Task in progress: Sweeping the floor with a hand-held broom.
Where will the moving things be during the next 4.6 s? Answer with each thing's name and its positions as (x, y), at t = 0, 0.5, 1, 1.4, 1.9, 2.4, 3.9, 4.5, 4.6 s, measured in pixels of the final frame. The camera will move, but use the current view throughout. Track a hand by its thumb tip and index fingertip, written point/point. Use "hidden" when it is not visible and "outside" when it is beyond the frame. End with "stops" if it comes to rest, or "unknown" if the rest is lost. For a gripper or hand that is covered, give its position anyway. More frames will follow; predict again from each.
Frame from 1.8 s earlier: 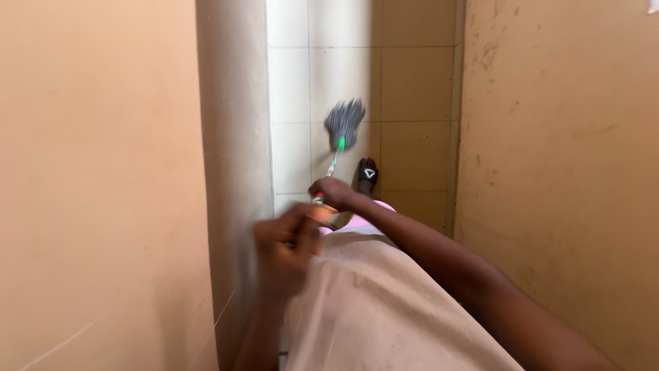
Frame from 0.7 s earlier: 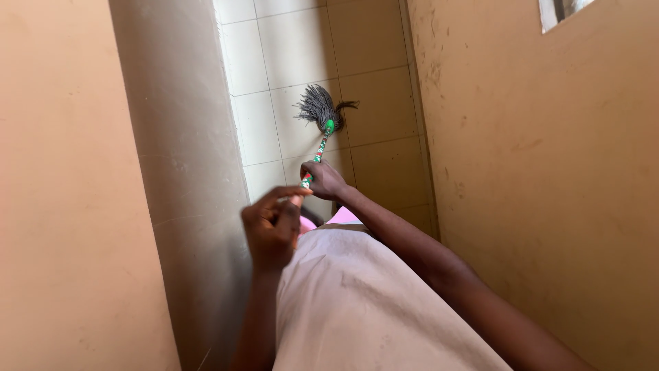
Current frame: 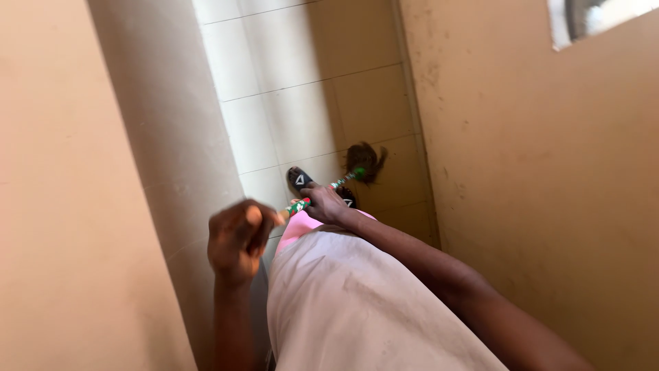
grey string mop with patterned handle: (337, 184) (233, 141) (301, 130) (344, 127) (364, 106) (435, 120) (216, 181) (213, 170) (229, 163)
left hand: (246, 213)/(270, 219) (260, 204)/(256, 197) (224, 147)/(201, 141) (290, 174)/(296, 149) (409, 126)/(434, 99) (431, 134)/(427, 130) (225, 234)/(218, 240) (136, 212)/(147, 233) (149, 207)/(160, 223)
right hand: (298, 203)/(305, 200) (236, 174)/(249, 172) (294, 166)/(295, 159) (332, 167)/(336, 162) (350, 156)/(350, 149) (396, 165)/(399, 163) (246, 212)/(255, 204) (242, 206)/(246, 201) (255, 200)/(255, 193)

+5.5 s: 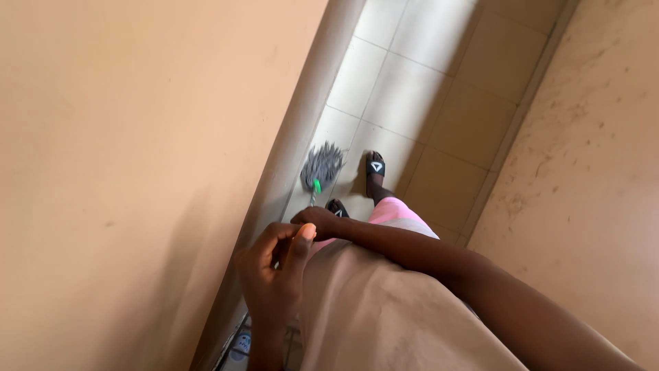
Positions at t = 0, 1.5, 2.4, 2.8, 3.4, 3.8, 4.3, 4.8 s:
grey string mop with patterned handle: (313, 201) (379, 84) (327, 173) (341, 171) (343, 171) (378, 119) (375, 100) (409, 93)
left hand: (305, 228)/(302, 238) (435, 102)/(424, 114) (339, 190)/(320, 214) (362, 263)/(351, 262) (359, 206)/(349, 217) (445, 133)/(430, 145) (407, 143)/(400, 154) (468, 35)/(449, 64)
right hand: (300, 236)/(299, 230) (359, 143)/(361, 136) (319, 215)/(311, 210) (329, 207)/(327, 199) (324, 212)/(326, 204) (352, 174)/(355, 170) (357, 155)/(355, 150) (369, 155)/(367, 152)

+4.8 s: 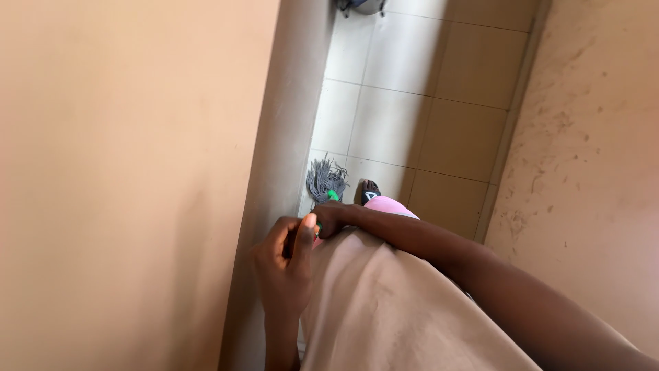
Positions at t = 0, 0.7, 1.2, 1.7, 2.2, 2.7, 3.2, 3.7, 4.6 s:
grey string mop with patterned handle: (328, 200) (350, 155) (378, 169) (363, 159) (382, 188) (431, 254) (394, 245) (418, 259) (310, 290)
left hand: (311, 218)/(313, 229) (308, 198)/(312, 206) (371, 174)/(360, 184) (339, 163)/(339, 161) (377, 239)/(381, 243) (418, 344)/(418, 331) (420, 366)/(407, 356) (376, 321)/(373, 330) outside
right hand: (324, 235)/(323, 231) (327, 188)/(333, 186) (353, 197)/(357, 189) (342, 171)/(340, 164) (345, 207)/(348, 202) (380, 259)/(378, 252) (361, 254)/(360, 246) (388, 260)/(387, 259) (300, 290)/(303, 288)

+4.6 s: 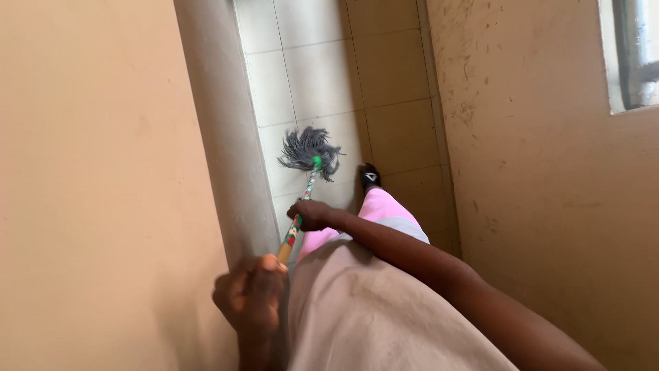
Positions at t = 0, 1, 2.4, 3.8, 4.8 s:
grey string mop with patterned handle: (307, 195) (457, 179) (466, 120) (409, 41) outside
left hand: (270, 258)/(278, 269) (445, 222)/(444, 235) (502, 157)/(487, 161) (400, 19)/(391, 34) outside
right hand: (300, 225)/(302, 222) (425, 206)/(421, 199) (423, 159)/(420, 149) (383, 99)/(382, 94) (428, 72)/(419, 69)

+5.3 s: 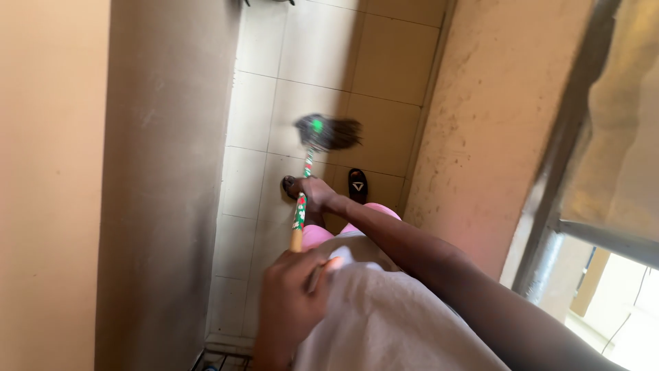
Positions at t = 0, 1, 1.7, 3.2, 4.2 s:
grey string mop with patterned handle: (307, 173) (288, 162) (285, 147) (403, 113) (352, 133)
left hand: (335, 259)/(324, 261) (217, 193)/(213, 213) (207, 172)/(197, 180) (366, 122)/(365, 127) (311, 162)/(312, 169)
right hand: (300, 202)/(298, 194) (280, 194)/(286, 188) (287, 173)/(291, 171) (369, 150)/(371, 148) (344, 166)/(345, 160)

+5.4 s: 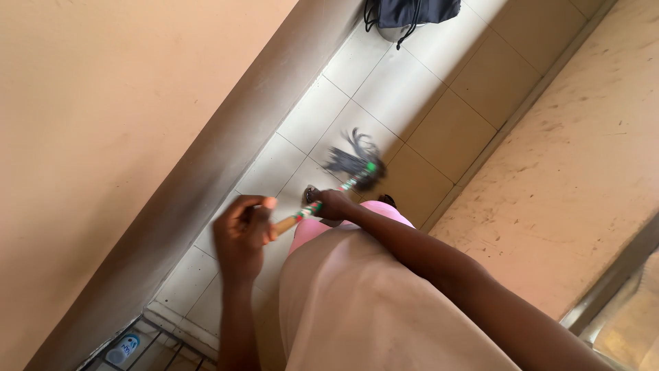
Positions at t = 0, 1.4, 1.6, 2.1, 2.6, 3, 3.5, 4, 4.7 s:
grey string mop with patterned handle: (345, 188) (357, 172) (350, 171) (259, 200) (360, 145) (378, 150) (380, 157) (408, 143) (252, 217)
left hand: (268, 200)/(269, 205) (315, 231)/(318, 234) (303, 238)/(310, 239) (254, 239)/(260, 242) (326, 205)/(341, 219) (389, 203)/(398, 222) (394, 207)/(368, 200) (380, 192)/(382, 185) (343, 259)/(337, 254)
right hand: (313, 214)/(319, 209) (344, 194)/(343, 187) (336, 206)/(335, 193) (277, 235)/(268, 229) (351, 187)/(355, 181) (362, 194)/(363, 190) (363, 198)/(359, 196) (388, 178)/(376, 168) (285, 238)/(284, 228)

